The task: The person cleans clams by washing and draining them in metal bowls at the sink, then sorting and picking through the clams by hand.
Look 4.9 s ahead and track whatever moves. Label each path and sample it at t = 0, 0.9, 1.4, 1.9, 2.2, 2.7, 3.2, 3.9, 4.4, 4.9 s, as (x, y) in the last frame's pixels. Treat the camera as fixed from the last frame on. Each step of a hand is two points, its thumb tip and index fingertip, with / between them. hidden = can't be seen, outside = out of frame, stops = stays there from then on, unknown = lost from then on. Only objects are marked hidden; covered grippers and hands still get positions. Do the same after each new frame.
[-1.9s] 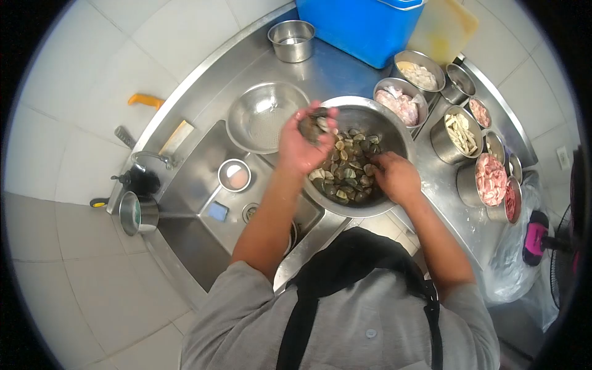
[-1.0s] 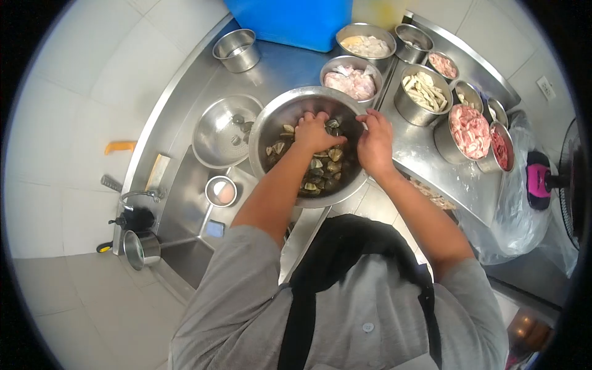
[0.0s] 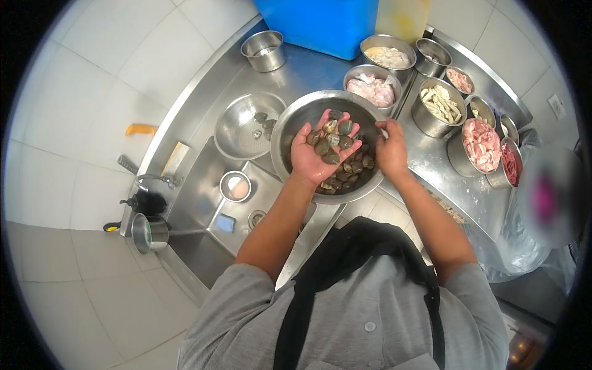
handful of clams: (332, 137) (316, 137) (243, 127) hidden hidden hidden hidden hidden hidden hidden
handful of clams: hidden hidden hidden hidden hidden hidden (348, 141) (335, 145) (349, 142) (339, 139)
left hand: (309, 123)/(331, 109) (293, 126)/(314, 108) (227, 124)/(239, 114) (259, 103)/(252, 101) (362, 171)/(357, 132) (379, 149)/(365, 145) (341, 116)/(359, 128) (314, 120)/(344, 119) (318, 124)/(350, 114) (311, 128)/(335, 115)
right hand: (383, 137)/(380, 125) (327, 154)/(328, 150) (431, 187)/(428, 191) (479, 272)/(477, 273) (457, 249)/(457, 247) (376, 158)/(389, 133) (373, 156)/(372, 135) (364, 141)/(362, 126) (375, 122)/(358, 120) (367, 115)/(348, 115)

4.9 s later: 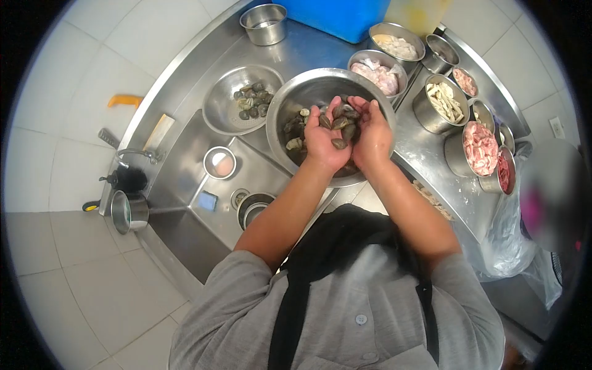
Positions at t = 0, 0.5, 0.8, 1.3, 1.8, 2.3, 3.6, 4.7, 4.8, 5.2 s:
handful of clams: (341, 123) (333, 121) (340, 128) (239, 105) hidden hidden hidden hidden hidden hidden
handful of clams: hidden hidden hidden hidden hidden hidden hidden (347, 129) (347, 128) (337, 118)
left hand: (312, 108)/(340, 97) (307, 110)/(332, 95) (319, 115)/(343, 106) (222, 92)/(230, 93) (351, 119)/(330, 98) (344, 112)/(336, 105) (349, 97)/(347, 108) (358, 119)/(357, 116) (355, 114)/(358, 108) (316, 101)/(341, 90)
right hand: (376, 102)/(355, 99) (390, 93)/(371, 85) (393, 72)/(374, 62) (384, 121)/(383, 114) (388, 124)/(384, 116) (356, 136)/(354, 138) (353, 142)/(353, 135) (429, 180)/(426, 172) (414, 156)/(413, 145) (362, 104)/(354, 96)

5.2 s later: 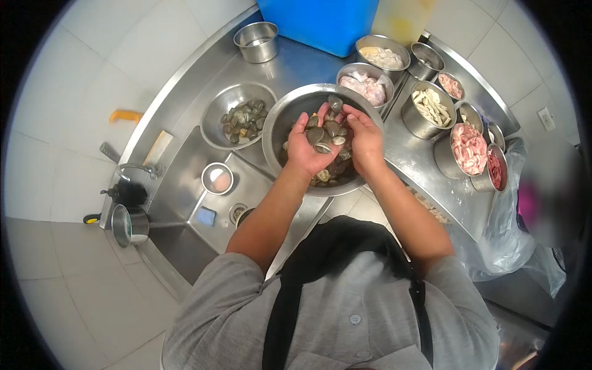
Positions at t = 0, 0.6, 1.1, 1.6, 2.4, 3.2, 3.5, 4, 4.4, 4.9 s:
handful of clams: (327, 129) (338, 139) (331, 139) (323, 140) (331, 142) (328, 142) (307, 136) hidden hidden hidden
single pale clam: hidden hidden hidden (325, 153) (356, 146) hidden hidden hidden hidden hidden
left hand: (307, 115)/(329, 102) (320, 119)/(328, 108) (315, 127)/(331, 116) (306, 123)/(322, 109) (313, 127)/(335, 111) (310, 123)/(330, 111) (285, 119)/(305, 103) (238, 100)/(234, 98) (320, 125)/(321, 117) (307, 119)/(311, 116)
right hand: (350, 114)/(341, 108) (353, 115)/(336, 115) (353, 109)/(336, 109) (341, 159)/(340, 142) (361, 151)/(369, 148) (446, 238)/(444, 238) (424, 223)/(424, 221) (416, 224)/(418, 222) (370, 155)/(369, 146) (325, 144)/(321, 142)

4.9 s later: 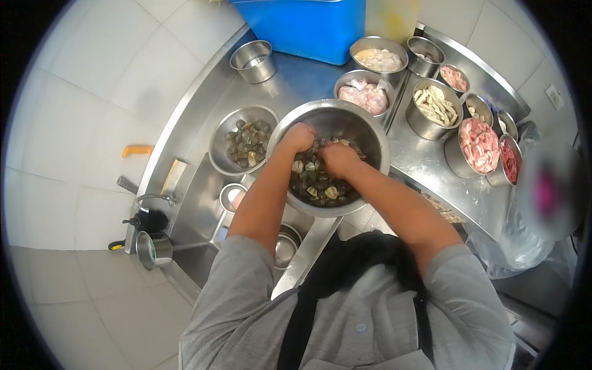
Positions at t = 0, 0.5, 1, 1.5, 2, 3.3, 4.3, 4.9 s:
handful of clams: hidden hidden hidden hidden (332, 152) (349, 150) (336, 157) (320, 149)
single pale clam: hidden (421, 198) (440, 209) (464, 254) hidden hidden hidden hidden
left hand: (310, 136)/(314, 133) (363, 174)/(343, 137) (362, 175)/(349, 141) (353, 166)/(346, 140) (326, 131)/(341, 131) (329, 147)/(329, 120) (320, 140)/(332, 126) (293, 143)/(312, 120)
right hand: (329, 162)/(326, 159) (417, 206)/(426, 194) (436, 216)/(442, 203) (466, 253)/(464, 252) (451, 206)/(451, 200) (362, 126)/(351, 131) (344, 132)/(334, 125) (371, 124)/(360, 110)

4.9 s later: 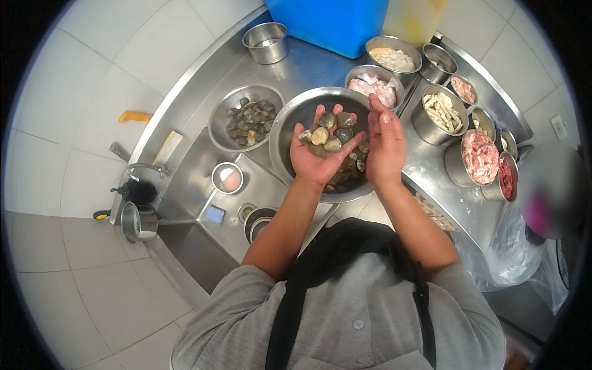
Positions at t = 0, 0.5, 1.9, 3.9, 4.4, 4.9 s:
handful of clams: (327, 133) (283, 117) hidden hidden hidden hidden
handful of clams: hidden hidden (355, 150) (331, 146) (340, 143) (322, 147)
left hand: (301, 124)/(324, 103) (259, 113)/(278, 96) (356, 130)/(362, 137) (317, 128)/(331, 121) (322, 131)/(332, 120) (310, 131)/(323, 120)
right hand: (385, 115)/(375, 101) (357, 136)/(358, 120) (385, 134)/(379, 124) (455, 250)/(455, 246) (422, 192)/(423, 189) (342, 140)/(339, 133)

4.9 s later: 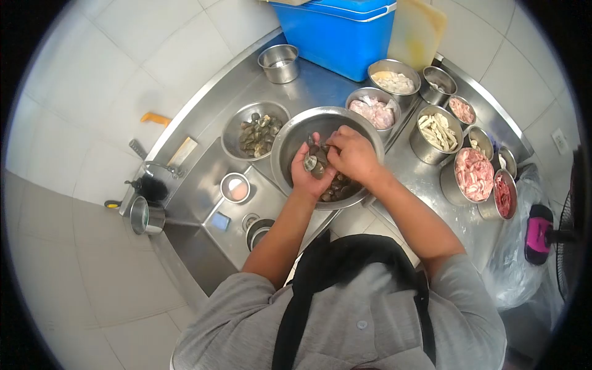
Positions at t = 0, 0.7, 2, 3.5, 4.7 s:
handful of clams: (316, 158) (315, 157) (315, 156) (335, 149) (252, 132)
left hand: (306, 144)/(318, 135) (304, 143)/(312, 137) (304, 145)/(314, 139) (314, 144)/(311, 134) (242, 127)/(251, 124)
right hand: (333, 152)/(331, 146) (446, 271)/(443, 277) (455, 296)/(462, 293) (349, 135)/(336, 127) (369, 124)/(367, 119)

